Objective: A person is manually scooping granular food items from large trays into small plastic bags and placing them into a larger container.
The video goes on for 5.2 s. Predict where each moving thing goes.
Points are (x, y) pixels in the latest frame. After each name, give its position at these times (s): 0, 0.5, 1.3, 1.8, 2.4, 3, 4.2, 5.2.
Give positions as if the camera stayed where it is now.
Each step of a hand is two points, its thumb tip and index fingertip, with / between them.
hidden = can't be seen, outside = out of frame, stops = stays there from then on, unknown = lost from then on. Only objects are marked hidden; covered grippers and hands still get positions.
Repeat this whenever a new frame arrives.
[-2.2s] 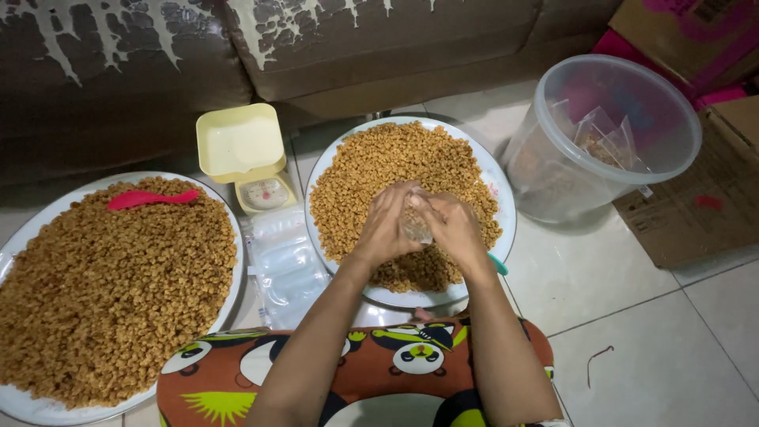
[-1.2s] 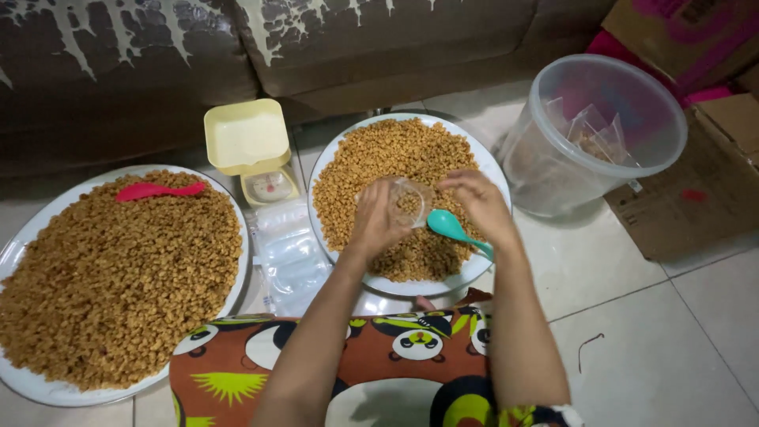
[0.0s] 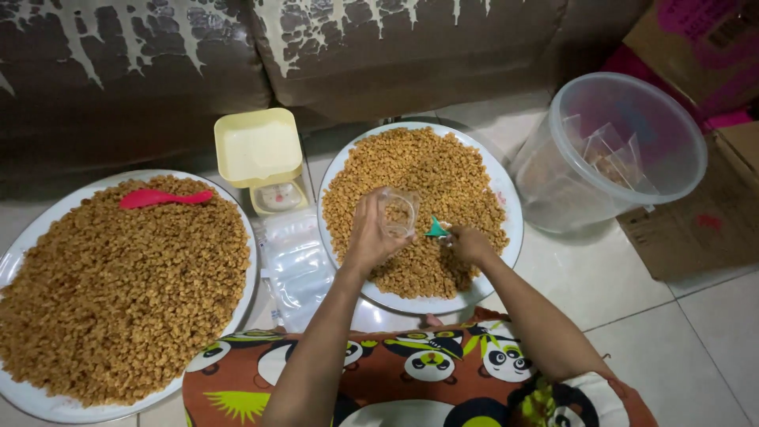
clear plastic zip bag: (396, 216) (401, 204) (415, 193) (417, 188) (399, 195) (397, 197) (416, 192) (407, 195)
teal plastic spoon: (440, 230) (466, 199) (457, 168) (482, 142) (450, 226) (456, 205) (460, 159) (460, 230)
left hand: (414, 240)/(388, 190) (408, 231)/(395, 183) (424, 220)/(406, 176) (436, 211)/(415, 166) (428, 217)/(392, 173) (407, 221)/(388, 181) (426, 213)/(407, 173) (427, 207)/(393, 172)
right hand: (449, 239)/(447, 236) (497, 214)/(492, 211) (480, 176)/(480, 173) (509, 159)/(513, 154) (467, 232)/(472, 231) (485, 214)/(481, 214) (480, 165)/(488, 160) (484, 228)/(489, 232)

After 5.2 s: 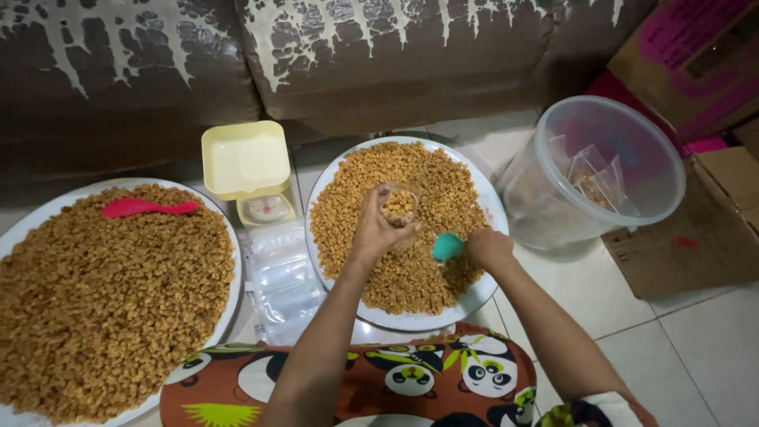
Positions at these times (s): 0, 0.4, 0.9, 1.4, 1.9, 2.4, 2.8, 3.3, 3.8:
clear plastic zip bag: (400, 210) (393, 205) (413, 206) (417, 202) (416, 207) (430, 216) (420, 221) (412, 224) (409, 219)
teal plastic spoon: (452, 246) (440, 227) (462, 188) (475, 177) (450, 256) (441, 256) stops
left hand: (419, 223)/(387, 186) (405, 227)/(383, 182) (424, 232)/(406, 187) (425, 226)/(405, 182) (433, 234)/(405, 187) (440, 243)/(415, 196) (397, 220)/(405, 220) (381, 221)/(385, 217) (391, 221)/(392, 217)
right hand: (475, 244)/(480, 247) (471, 239)/(465, 238) (499, 200)/(490, 192) (507, 202)/(506, 194) (473, 274)/(473, 271) (453, 224)/(456, 217) (446, 225)/(446, 218) (442, 223)/(444, 217) (429, 226)/(431, 220)

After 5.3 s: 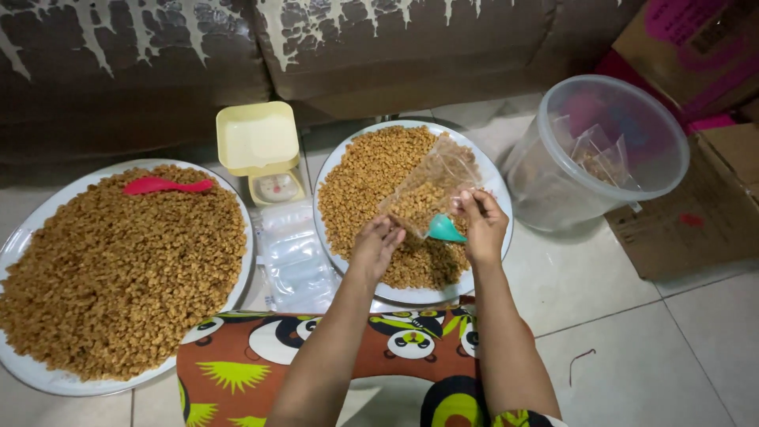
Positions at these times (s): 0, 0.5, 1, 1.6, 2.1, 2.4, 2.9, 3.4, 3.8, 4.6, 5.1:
clear plastic zip bag: (429, 189) (429, 189) (424, 185) (428, 185) (439, 177) (440, 175) (438, 176) (447, 173) (445, 171) (439, 177) (425, 191)
left hand: (385, 222)/(385, 215) (385, 219)/(380, 219) (377, 219)/(375, 220) (389, 220)/(389, 218) (401, 218)/(396, 218) (405, 217)/(400, 218) (398, 223)/(395, 221) (388, 199)/(388, 196) (411, 224)/(404, 215) (398, 210)/(394, 202) (387, 221)/(385, 221)
right hand: (467, 192)/(466, 190) (464, 193)/(463, 192) (458, 193)/(457, 192) (446, 199)/(446, 195) (458, 195)/(457, 193) (458, 193)/(456, 192) (457, 198)/(455, 194) (464, 195)/(461, 193) (467, 193)/(463, 189) (441, 203)/(444, 199) (428, 207)/(431, 201)

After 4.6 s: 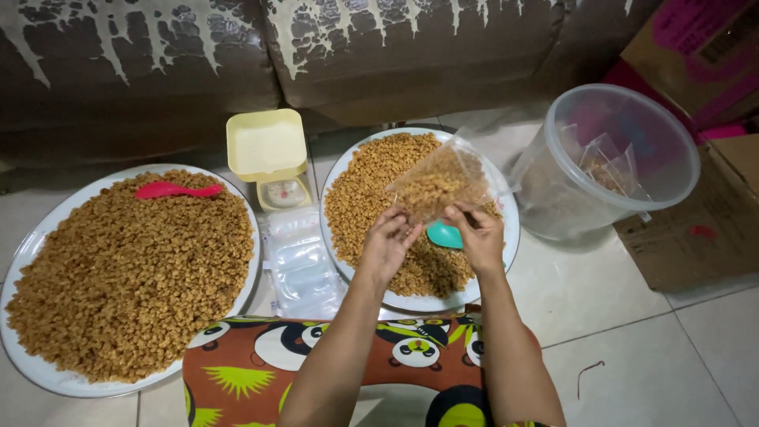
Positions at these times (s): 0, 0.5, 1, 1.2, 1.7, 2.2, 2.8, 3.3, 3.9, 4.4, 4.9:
clear plastic zip bag: (445, 184) (430, 198) (437, 207) (442, 213) (431, 211) (317, 114) (354, 136) (411, 196) (385, 227) (389, 226) (398, 227)
teal plastic spoon: (451, 237) (451, 237) (451, 237) (451, 237) (451, 237) (451, 237) (451, 237) (451, 237) (454, 243) (480, 234) (448, 220)
left hand: (403, 216)/(400, 208) (392, 227)/(390, 226) (405, 197)/(407, 190) (427, 216)/(428, 212) (402, 209)/(401, 205) (283, 114)/(280, 110) (324, 135)/(325, 132) (447, 229)/(384, 163) (411, 236)/(374, 204) (417, 240)/(377, 209) (424, 247)/(385, 205)
right hand: (447, 210)/(449, 206) (434, 214)/(437, 208) (444, 225)/(446, 224) (441, 229)/(446, 222) (444, 222)/(448, 216) (435, 217)/(442, 208) (423, 218)/(431, 203) (426, 233)/(421, 231) (486, 267)/(484, 250) (499, 245)/(501, 237) (472, 237)/(466, 227)

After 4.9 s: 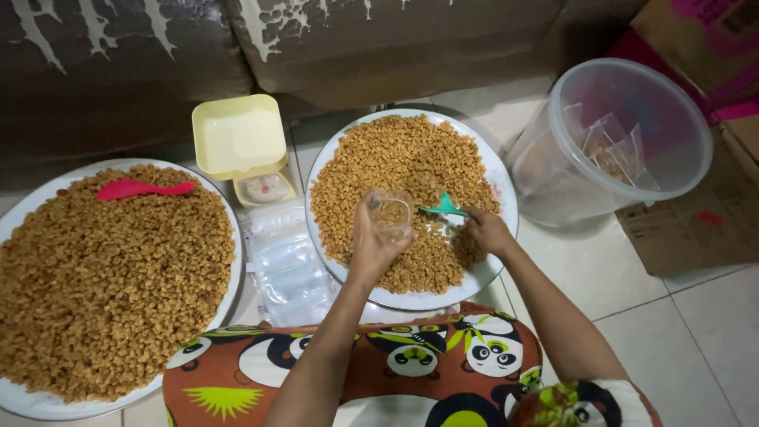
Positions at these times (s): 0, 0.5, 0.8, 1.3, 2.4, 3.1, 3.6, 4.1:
clear plastic zip bag: (391, 217) (410, 183) (412, 179) (420, 171) (378, 183) (410, 188) (415, 184) (399, 182)
teal plastic spoon: (445, 208) (484, 166) (471, 160) (471, 133) (437, 211) (467, 170) (469, 154) (461, 240)
left hand: (420, 238)/(378, 194) (421, 207)/(409, 161) (423, 198)/(412, 153) (430, 198)/(412, 147) (403, 203)/(368, 158) (424, 209)/(409, 159) (428, 204)/(409, 153) (436, 191)/(385, 152)
right hand: (469, 222)/(463, 211) (532, 184)/(517, 174) (511, 163)/(502, 159) (504, 145)/(504, 136) (458, 219)/(453, 213) (507, 172)/(498, 169) (501, 164)/(502, 158) (490, 261)/(487, 251)

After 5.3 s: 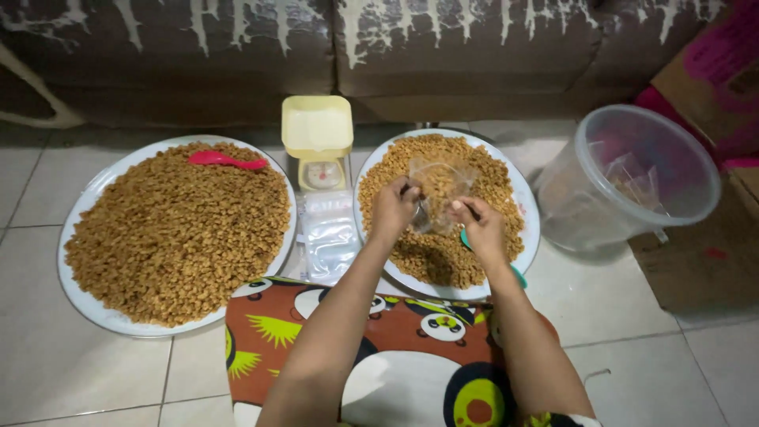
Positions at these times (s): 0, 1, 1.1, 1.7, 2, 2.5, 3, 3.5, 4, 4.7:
clear plastic zip bag: (436, 193) (314, 96) (315, 98) (315, 97) (318, 94) (433, 190) (441, 205) (449, 206) (445, 209) (444, 211)
left hand: (420, 192)/(423, 188) (295, 100)/(297, 95) (296, 101)/(297, 95) (296, 109)/(295, 94) (295, 100)/(297, 93) (411, 184)/(409, 184) (453, 192)/(444, 167) (434, 174)/(437, 180) (447, 198)/(434, 169) (442, 183)/(447, 180)
right hand: (455, 206)/(456, 202) (442, 220)/(441, 215) (442, 220)/(441, 215) (443, 219)/(441, 215) (445, 220)/(443, 217) (426, 230)/(451, 192) (436, 223)/(446, 198) (471, 186)/(469, 183) (474, 189)/(475, 190) (467, 191)/(469, 184)

